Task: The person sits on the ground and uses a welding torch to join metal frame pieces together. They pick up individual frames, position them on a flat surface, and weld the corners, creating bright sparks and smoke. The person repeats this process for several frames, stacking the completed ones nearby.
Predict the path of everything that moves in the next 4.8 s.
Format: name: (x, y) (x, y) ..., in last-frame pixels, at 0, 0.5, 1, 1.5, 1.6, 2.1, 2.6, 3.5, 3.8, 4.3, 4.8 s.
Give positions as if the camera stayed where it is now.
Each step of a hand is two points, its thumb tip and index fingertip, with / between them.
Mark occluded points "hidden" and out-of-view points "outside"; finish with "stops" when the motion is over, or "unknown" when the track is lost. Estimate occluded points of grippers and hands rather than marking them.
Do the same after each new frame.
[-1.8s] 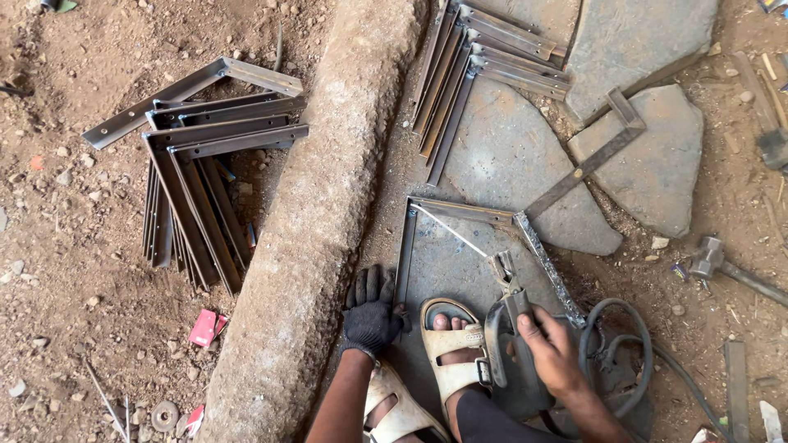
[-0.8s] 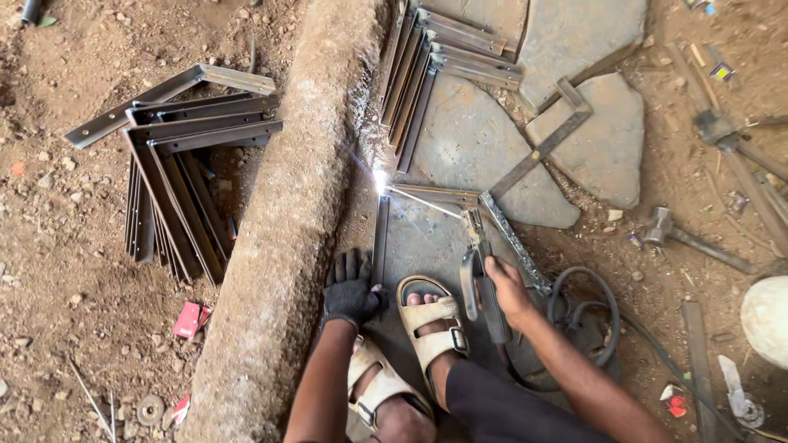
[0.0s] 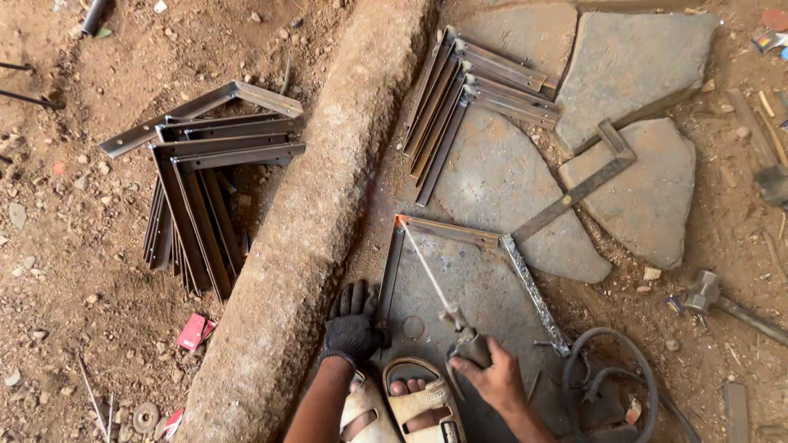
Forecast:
welding electrode holder with rod: (470, 346) (468, 338) (481, 327) (479, 326) (477, 327) (473, 329) (473, 329) (470, 332) (470, 333) (469, 336) (461, 343)
right hand: (453, 362)/(471, 350) (452, 350)/(467, 341) (472, 337)/(469, 336) (468, 338)/(467, 335) (467, 339)/(466, 333) (463, 342)/(462, 339) (460, 342)/(461, 339) (458, 346)/(459, 343) (458, 347)/(459, 341) (455, 349)/(461, 343) (445, 357)/(462, 344)

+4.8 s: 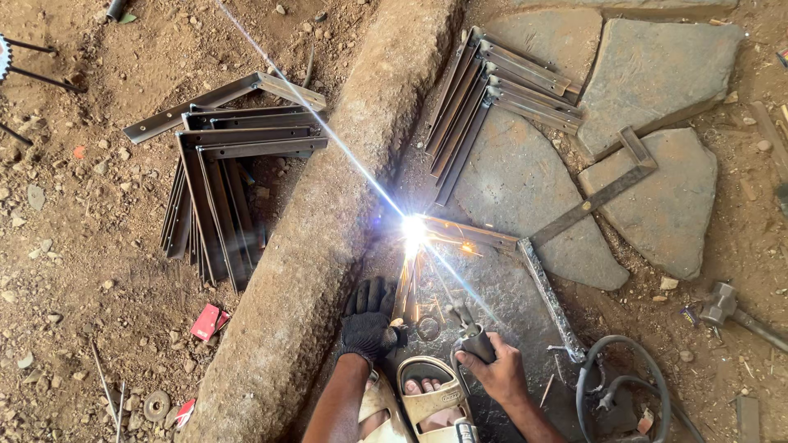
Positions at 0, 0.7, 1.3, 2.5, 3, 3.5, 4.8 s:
welding electrode holder with rod: (475, 342) (468, 346) (466, 346) (472, 346) (473, 348) (485, 349) (615, 391)
L-shaped steel angle bracket: (412, 236) (414, 236) (414, 236) (420, 237) (421, 240) (423, 240) (561, 280)
left hand: (399, 331)/(391, 284) (404, 326)/(391, 285) (404, 321)/(391, 285) (404, 325)/(392, 284) (405, 327)/(393, 286) (407, 328)/(395, 290) (509, 339)/(511, 335)
right hand: (460, 355)/(475, 343) (452, 359)/(474, 343) (450, 362)/(475, 347) (455, 362)/(480, 353) (456, 361)/(479, 349) (465, 361)/(491, 347) (585, 392)/(604, 386)

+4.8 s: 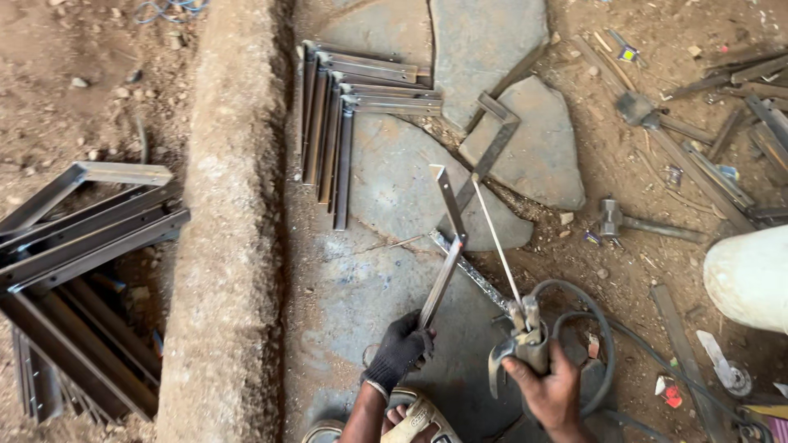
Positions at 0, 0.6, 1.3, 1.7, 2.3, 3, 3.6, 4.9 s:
welding electrode holder with rod: (531, 345) (530, 351) (532, 348) (532, 348) (547, 345) (541, 348) (541, 344) (544, 341)
left hand: (431, 332)/(432, 325) (435, 333)/(434, 314) (432, 329)/(436, 327) (435, 331)/(436, 323) (427, 322)/(435, 329) (445, 330)/(445, 317) (446, 330)/(445, 319) (451, 331)/(449, 330)
right hand: (508, 360)/(521, 342) (516, 365)/(525, 356) (520, 362)/(522, 356) (516, 359)/(522, 352) (530, 360)/(533, 358) (525, 362)/(532, 351) (527, 358)/(531, 353) (532, 356)/(535, 352)

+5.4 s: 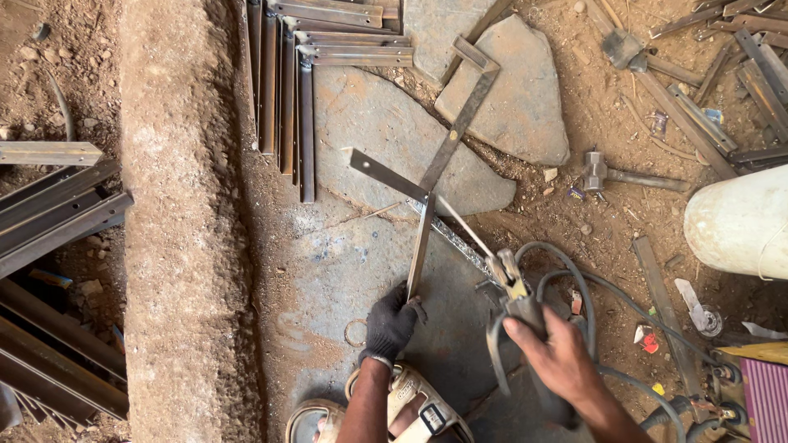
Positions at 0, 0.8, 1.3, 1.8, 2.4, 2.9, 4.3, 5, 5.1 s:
welding electrode holder with rod: (523, 310) (524, 338) (521, 333) (513, 304) (502, 303) (502, 303) (507, 309) stops
right hand: (512, 327)/(509, 323) (512, 351)/(521, 344) (509, 346)/(521, 334) (499, 319)/(500, 316) (488, 314)/(492, 304) (486, 315)/(493, 309) (492, 324)/(499, 314) (488, 321)/(496, 299) (488, 321)/(498, 298)

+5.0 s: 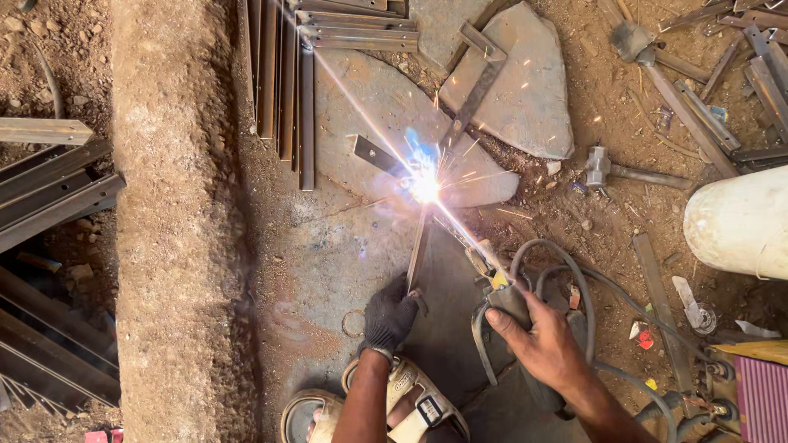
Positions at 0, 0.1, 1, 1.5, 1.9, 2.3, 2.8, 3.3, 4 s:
welding electrode holder with rod: (507, 303) (507, 304) (518, 297) (547, 296) (543, 289) (542, 287) (542, 286) (548, 285) (525, 279)
L-shaped steel angle bracket: (426, 203) (426, 205) (428, 203) (441, 209) (445, 212) (450, 210) (450, 210) (454, 210) (309, 67)
left hand: (417, 293)/(415, 288) (418, 292)/(413, 285) (420, 287)/(418, 281) (436, 304)/(419, 286) (439, 305)/(412, 280) (443, 309)/(416, 279) (441, 300)/(419, 284) (444, 298)/(424, 284) (317, 160)/(308, 170)
right hand: (492, 315)/(498, 294) (492, 316)/(500, 292) (505, 313)/(504, 304) (535, 308)/(554, 294) (534, 306)/(558, 292) (533, 303)/(555, 291) (533, 303)/(556, 288) (538, 302)/(560, 288) (515, 298)/(539, 277)

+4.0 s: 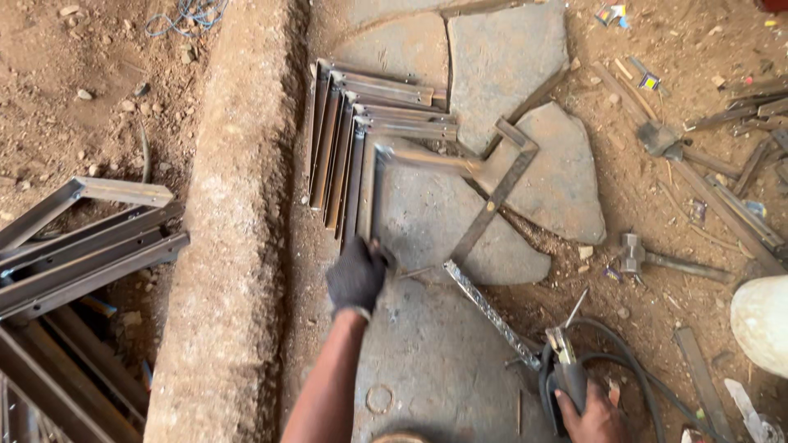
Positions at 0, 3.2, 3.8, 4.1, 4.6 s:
welding electrode holder with rod: (569, 373) (559, 346) (571, 376) (578, 377) (531, 398)
L-shaped steel angle bracket: (376, 160) (363, 133) stops
L-shaped steel angle bracket: hidden outside (374, 285) (348, 292) (344, 294)
left hand: (377, 238)/(366, 246) outside (352, 358)/(353, 361) (334, 371)/(334, 378) (341, 376)/(320, 366)
right hand: (559, 393)/(584, 372) (529, 355)/(555, 344) (560, 392)/(584, 383) (569, 395)/(592, 385) (525, 420)/(537, 385)

